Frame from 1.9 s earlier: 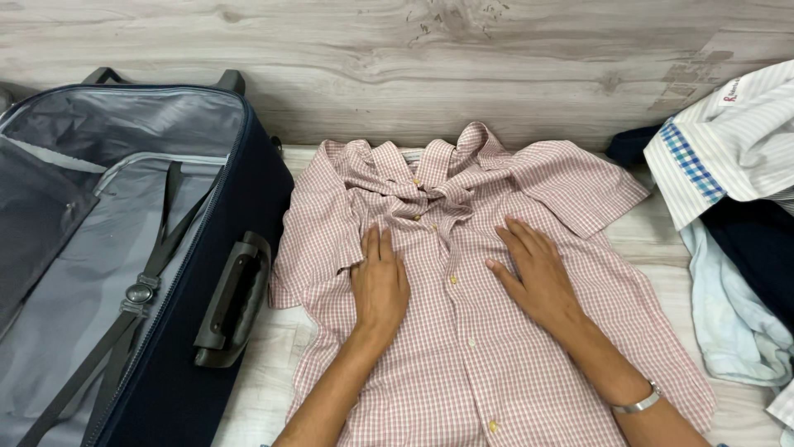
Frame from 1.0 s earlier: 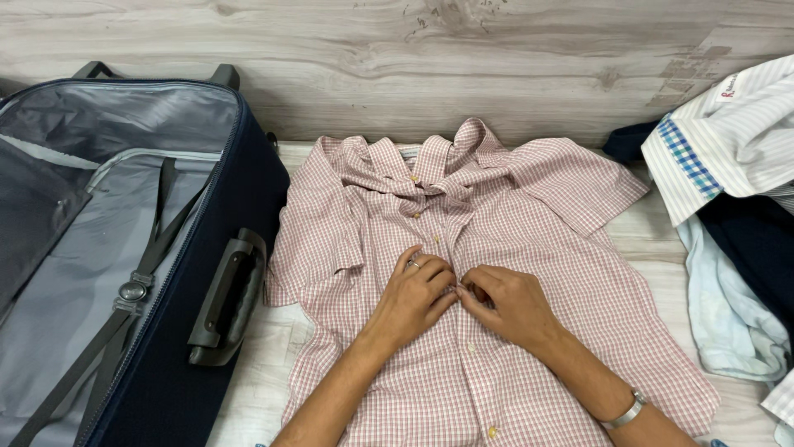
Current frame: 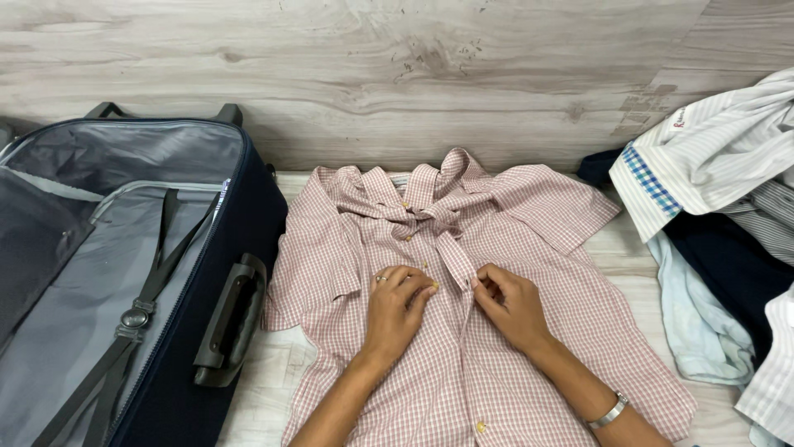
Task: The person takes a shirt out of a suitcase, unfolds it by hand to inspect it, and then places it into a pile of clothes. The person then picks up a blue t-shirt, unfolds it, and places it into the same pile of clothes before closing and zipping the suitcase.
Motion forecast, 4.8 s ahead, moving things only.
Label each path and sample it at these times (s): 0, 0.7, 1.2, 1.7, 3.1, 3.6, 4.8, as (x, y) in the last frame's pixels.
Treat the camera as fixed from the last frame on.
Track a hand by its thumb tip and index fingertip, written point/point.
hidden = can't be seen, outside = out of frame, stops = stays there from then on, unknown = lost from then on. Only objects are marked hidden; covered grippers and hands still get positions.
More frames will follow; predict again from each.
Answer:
pink checked short-sleeved shirt: (454, 310) (452, 306) (450, 271) (451, 275) (447, 275) (450, 274) (393, 266)
left hand: (435, 290)/(432, 285) (408, 340)/(380, 314) (426, 237)/(393, 217) (417, 257)/(390, 229) (450, 281)/(450, 277) (453, 289)/(456, 282) (418, 301)/(412, 293)
right hand: (473, 283)/(475, 284) (547, 324)/(555, 297) (515, 240)/(530, 207) (520, 260)/(529, 226) (459, 278)/(461, 276) (466, 271)/(466, 277) (553, 293)/(552, 268)

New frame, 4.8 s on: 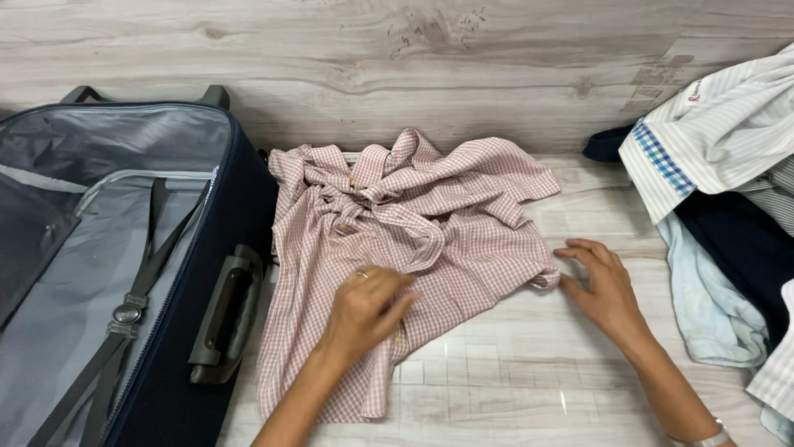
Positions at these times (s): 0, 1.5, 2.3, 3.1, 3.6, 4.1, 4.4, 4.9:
pink checked short-sleeved shirt: (395, 255) (397, 272) (415, 284) (410, 291) stops
left hand: (421, 291)/(414, 282) (448, 339)/(462, 330) (442, 323)/(429, 289) (427, 321)/(425, 309) (429, 320)/(428, 321) (427, 325)/(434, 329) (419, 325)/(417, 321) (422, 329)/(422, 325)
right hand: (560, 281)/(559, 254) (499, 247)/(485, 247) (573, 299)/(577, 276) (434, 315)/(439, 310) (436, 318)/(440, 318) (436, 320)/(442, 316) (427, 339)/(435, 318) (438, 338)/(443, 329)

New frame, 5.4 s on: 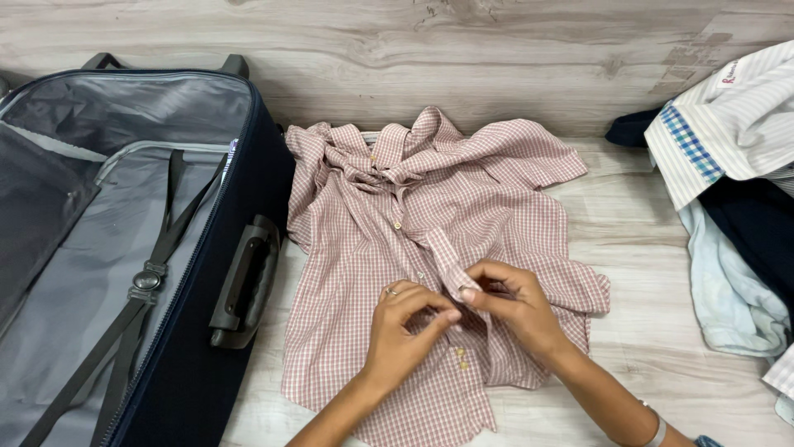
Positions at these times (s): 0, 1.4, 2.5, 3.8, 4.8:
pink checked short-sleeved shirt: (426, 263) (516, 298) (731, 327) outside outside
left hand: (453, 312)/(449, 309) (406, 163)/(381, 139) outside outside/(771, 33) outside
right hand: (462, 294)/(457, 292) (760, 172)/(717, 211) outside outside unknown

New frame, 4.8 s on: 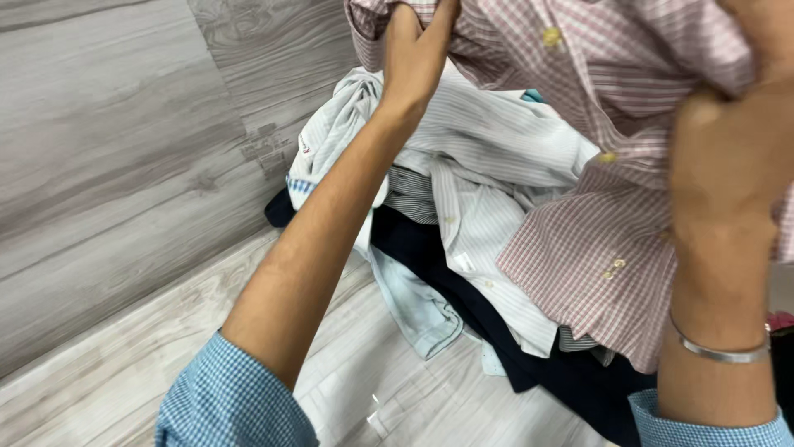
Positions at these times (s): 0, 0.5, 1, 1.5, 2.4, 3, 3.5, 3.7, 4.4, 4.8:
pink checked short-sleeved shirt: (608, 149) (562, 194) (537, 177) hidden hidden hidden hidden hidden hidden (336, 201)
light blue t-shirt with purple print: hidden hidden hidden hidden outside outside outside hidden (16, 385) (192, 384)
left hand: (448, 6)/(423, 45) (395, 133)/(378, 122) (344, 313)/(356, 262) outside outside outside outside outside outside/(26, 277) (188, 347)/(218, 312)

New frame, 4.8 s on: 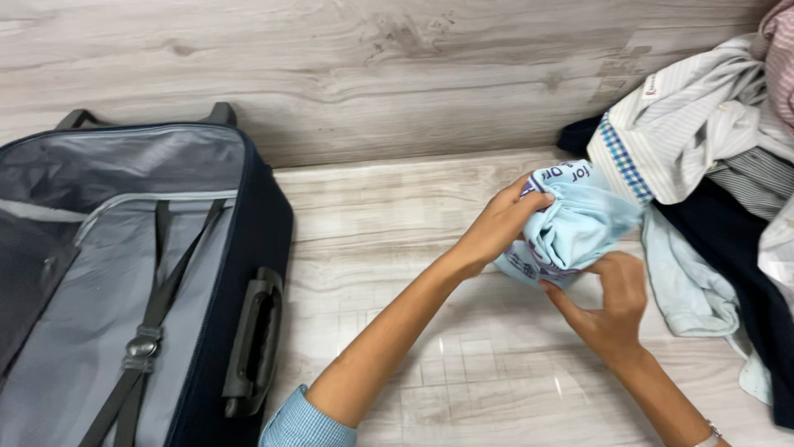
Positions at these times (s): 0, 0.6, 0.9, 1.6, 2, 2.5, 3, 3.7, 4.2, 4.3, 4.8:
light blue t-shirt with purple print: (568, 223) (550, 284) (542, 294) (563, 338) (572, 366) (549, 314) (476, 278) (488, 283) (459, 279) (458, 280) (517, 329)
left hand: (543, 197)/(553, 185) (515, 269)/(483, 221) (524, 306)/(502, 259) (503, 343)/(526, 308) (516, 347)/(517, 325) (516, 279)/(512, 237) (483, 267)/(492, 238) (485, 270)/(490, 241) (420, 239)/(421, 212) (425, 241)/(422, 214) (497, 306)/(467, 277)
right hand: (546, 281)/(574, 269) (598, 271)/(609, 250) (572, 308)/(576, 268) (603, 322)/(585, 296) (623, 326)/(592, 318) (630, 259)/(623, 227) (556, 317)/(552, 277) (557, 336)/(566, 319) (659, 265)/(657, 294) (626, 275)/(626, 282) (580, 307)/(580, 296)

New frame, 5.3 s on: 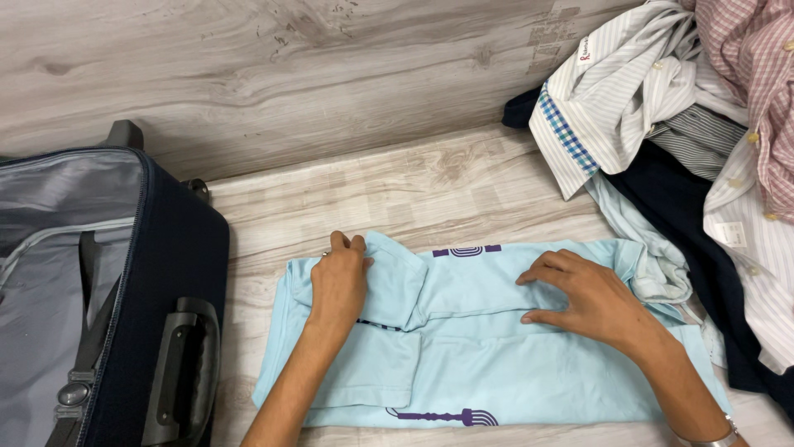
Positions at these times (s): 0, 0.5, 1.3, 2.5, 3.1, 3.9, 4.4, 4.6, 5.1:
light blue t-shirt with purple print: (471, 335) (456, 320) (445, 340) (457, 265) (450, 254) (445, 266) (444, 302) (444, 302) (464, 290)
left hand: (372, 258)/(357, 248) (328, 150)/(323, 148) (466, 302)/(453, 265) (420, 202)/(400, 171) (361, 299)/(374, 224) (324, 296)/(334, 286) (332, 330)/(329, 275) (356, 343)/(365, 258) (406, 307)/(422, 199)
right hand: (519, 323)/(521, 283) (531, 308)/(533, 265) (554, 322)/(559, 319) (554, 248)/(560, 211) (530, 261)/(534, 227) (520, 375)/(527, 359) (468, 367)/(447, 326) (468, 327)/(456, 259) (514, 349)/(507, 263)

